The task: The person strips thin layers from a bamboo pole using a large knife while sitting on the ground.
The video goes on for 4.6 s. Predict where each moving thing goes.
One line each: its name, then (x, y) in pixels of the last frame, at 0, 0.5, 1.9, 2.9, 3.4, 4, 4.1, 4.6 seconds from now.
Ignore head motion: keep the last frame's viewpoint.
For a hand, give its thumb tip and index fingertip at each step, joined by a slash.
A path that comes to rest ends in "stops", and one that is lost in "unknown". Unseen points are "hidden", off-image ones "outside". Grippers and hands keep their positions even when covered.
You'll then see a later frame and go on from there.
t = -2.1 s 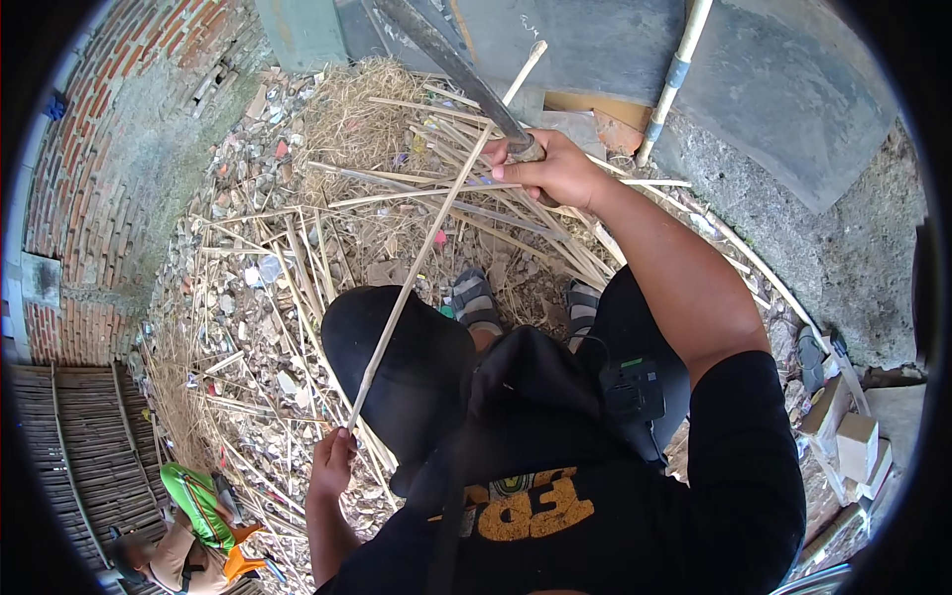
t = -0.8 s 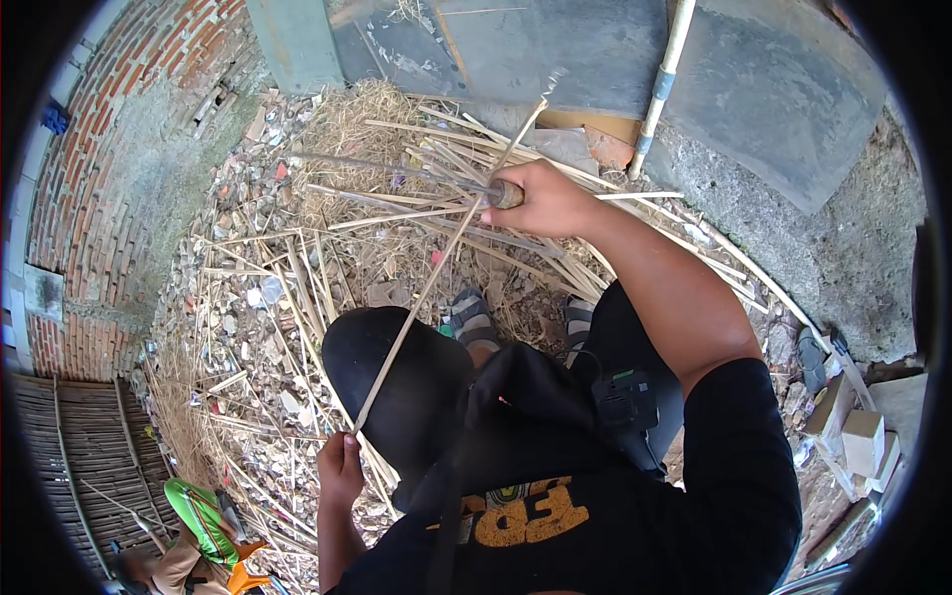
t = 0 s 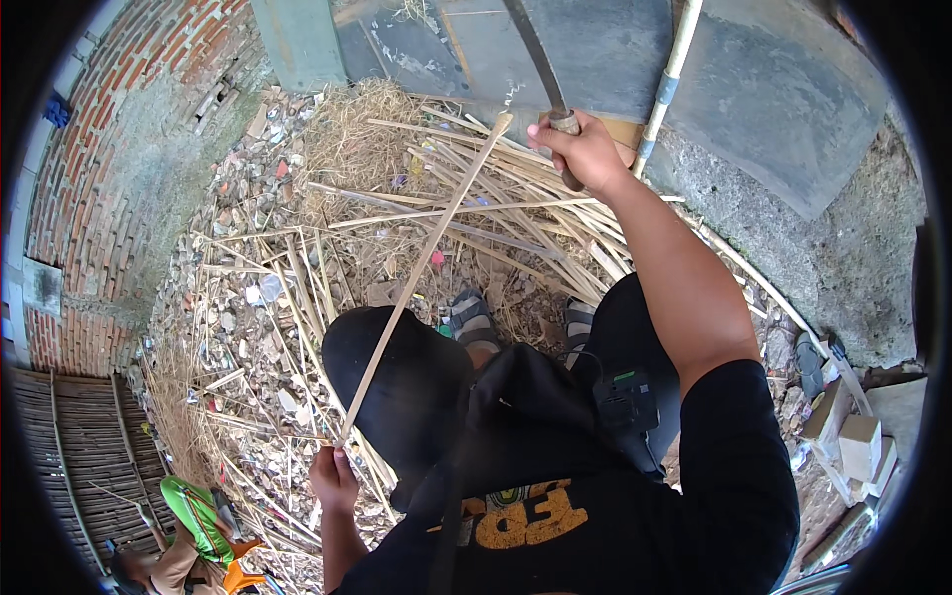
large knife with wooden handle: (544, 74) (560, 77) (574, 82) (432, 204) (410, 277) (424, 204) (410, 253) (418, 236)
pale thin bamboo strip: (418, 271) (431, 279) (299, 262) (416, 255) (420, 253) (420, 259) (422, 263) (433, 267)
left hand: (337, 448)/(339, 460) (336, 448)/(335, 460) (312, 451)/(324, 468) (350, 438)/(355, 454) (358, 432)/(363, 448) (361, 428)/(362, 445) stops
right hand: (528, 130)/(540, 132) (535, 136)/(548, 130) (548, 127)/(564, 124) (509, 216)/(515, 200) (489, 257)/(486, 244) (499, 228)/(499, 213) (490, 254)/(485, 241) (497, 241)/(493, 227)

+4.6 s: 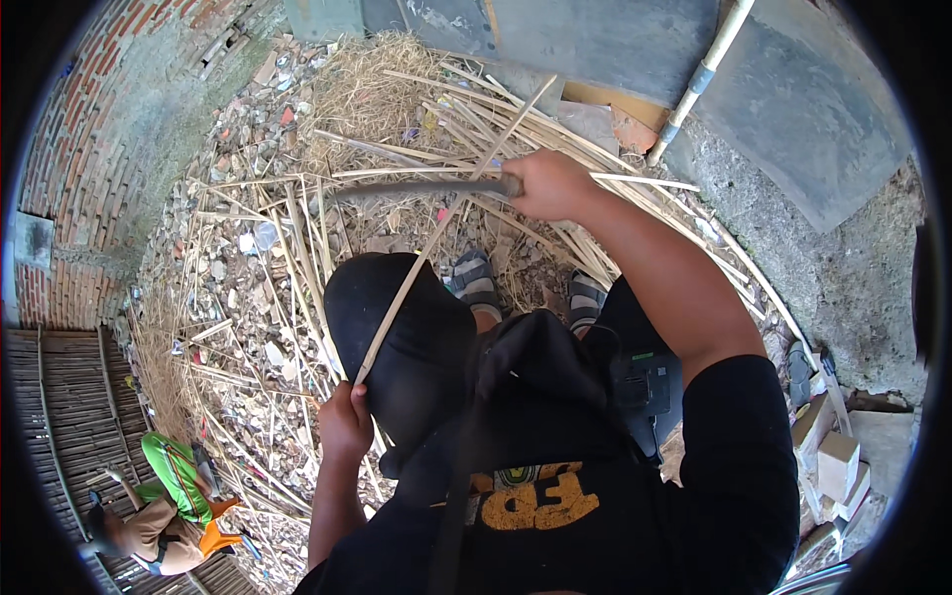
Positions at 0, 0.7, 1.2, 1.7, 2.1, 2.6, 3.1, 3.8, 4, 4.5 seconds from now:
large knife with wooden handle: (434, 187) (424, 212) (468, 148) (454, 146) (455, 155) (445, 195) (445, 190) (628, 64) (629, 60) (632, 72)
pale thin bamboo strip: (445, 222) (451, 215) (434, 203) (436, 210) (435, 210) (459, 227) (456, 221) (396, 194) (320, 247) (326, 255)
left hand: (359, 385)/(355, 402) (357, 381)/(355, 400) (354, 376)/(356, 394) (349, 382)/(348, 402) (348, 379)/(345, 399) (354, 384)/(347, 399) (354, 385)/(350, 400) (326, 384)/(329, 398) (311, 378)/(319, 396) (348, 401)/(313, 393)
right hand: (518, 201)/(514, 186) (517, 204)/(512, 189) (534, 183)/(532, 171) (538, 178)/(538, 166) (539, 186)/(535, 175) (536, 210)/(535, 191) (530, 200)/(529, 186) (614, 110)/(627, 117) (613, 105)/(629, 115) (657, 137)/(668, 136)

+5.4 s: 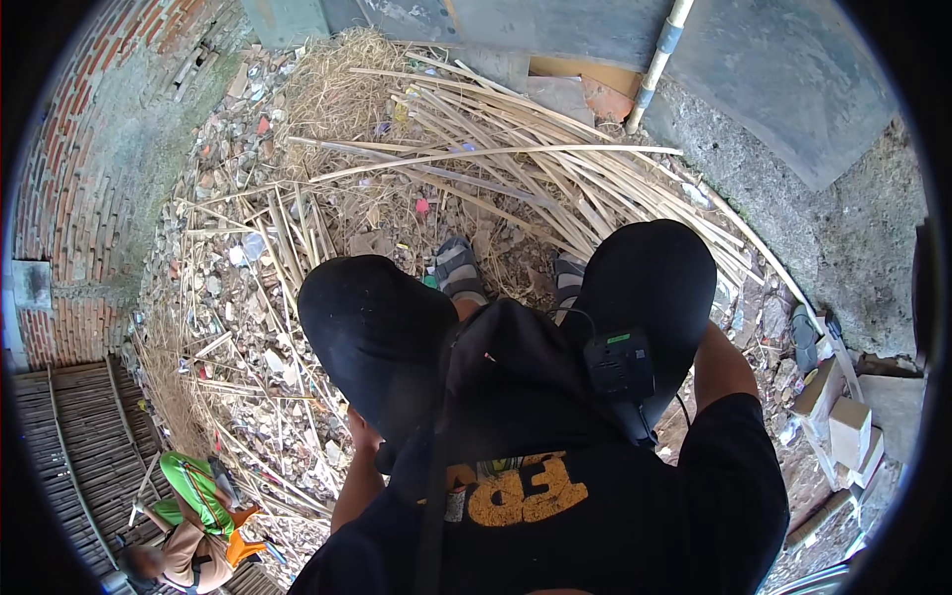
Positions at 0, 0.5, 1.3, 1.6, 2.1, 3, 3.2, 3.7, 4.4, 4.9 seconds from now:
large knife with wooden handle: hidden hidden hidden hidden hidden (613, 203) (617, 191) (614, 183) (636, 159) (640, 147)
bamboo strip with dark side: (495, 150) (495, 150) (495, 150) (495, 150) (495, 150) (495, 150) (495, 150) (495, 150) (520, 129) (533, 172)
left hand: (371, 405)/(361, 393) (371, 421)/(370, 417) (372, 420)/(373, 418) (370, 422)/(372, 421) (370, 422)/(372, 422) (367, 424)/(371, 425) (367, 426)/(371, 427) (365, 427)/(371, 427) (268, 303)/(263, 291) (467, 173)/(458, 152)
right hand: (658, 274)/(666, 270) (621, 260)/(631, 254) (615, 250)/(626, 243) (614, 248)/(625, 241) (614, 245)/(626, 237) (621, 237)/(634, 228) (627, 233)/(639, 224) (627, 221)/(636, 219) (689, 211)/(682, 181) (738, 215)/(714, 173)

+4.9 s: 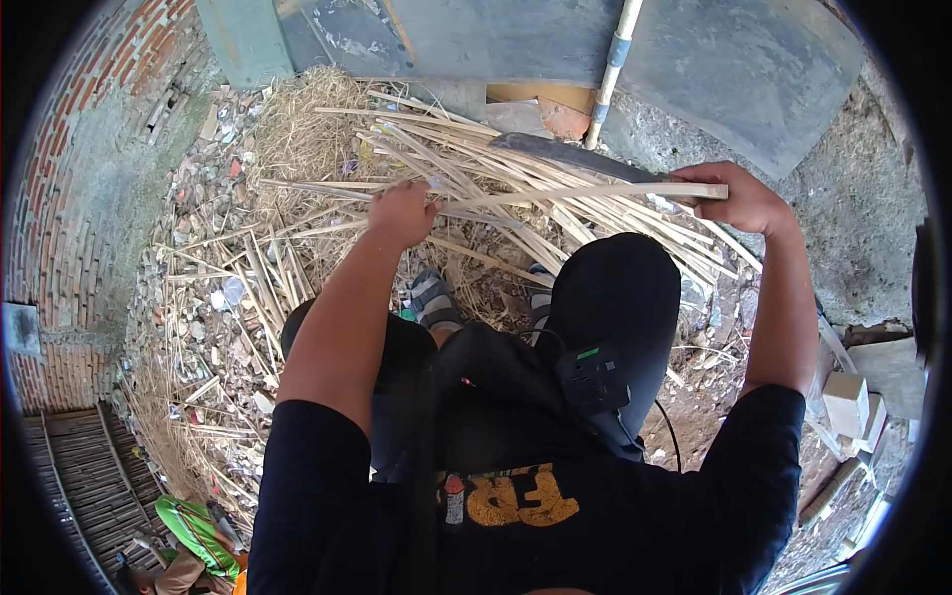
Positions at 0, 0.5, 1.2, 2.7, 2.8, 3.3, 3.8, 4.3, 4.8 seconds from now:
large knife with wooden handle: (598, 164) (614, 174) (674, 36) (389, 122) (357, 187) (350, 236) (352, 288) (360, 173) (354, 242)
bamboo strip with dark side: (498, 198) (487, 217) (317, 56) (389, 207) (387, 212) (401, 218) (406, 210) (390, 214) (396, 209)
left hand: (434, 205)/(424, 185) (443, 227)/(448, 220) (220, 203)/(220, 189) (342, 441)/(345, 449) (337, 434)/(342, 444) (338, 427)/(341, 437) (333, 425)/(341, 438) stops
right hand: (701, 218)/(673, 179) (702, 237)/(678, 201) (687, 147)/(685, 115) (465, 159)/(463, 130) (455, 200)/(447, 177) (446, 225)/(435, 212) (442, 247)/(428, 231) (451, 187)/(444, 172) (446, 226)/(437, 208)

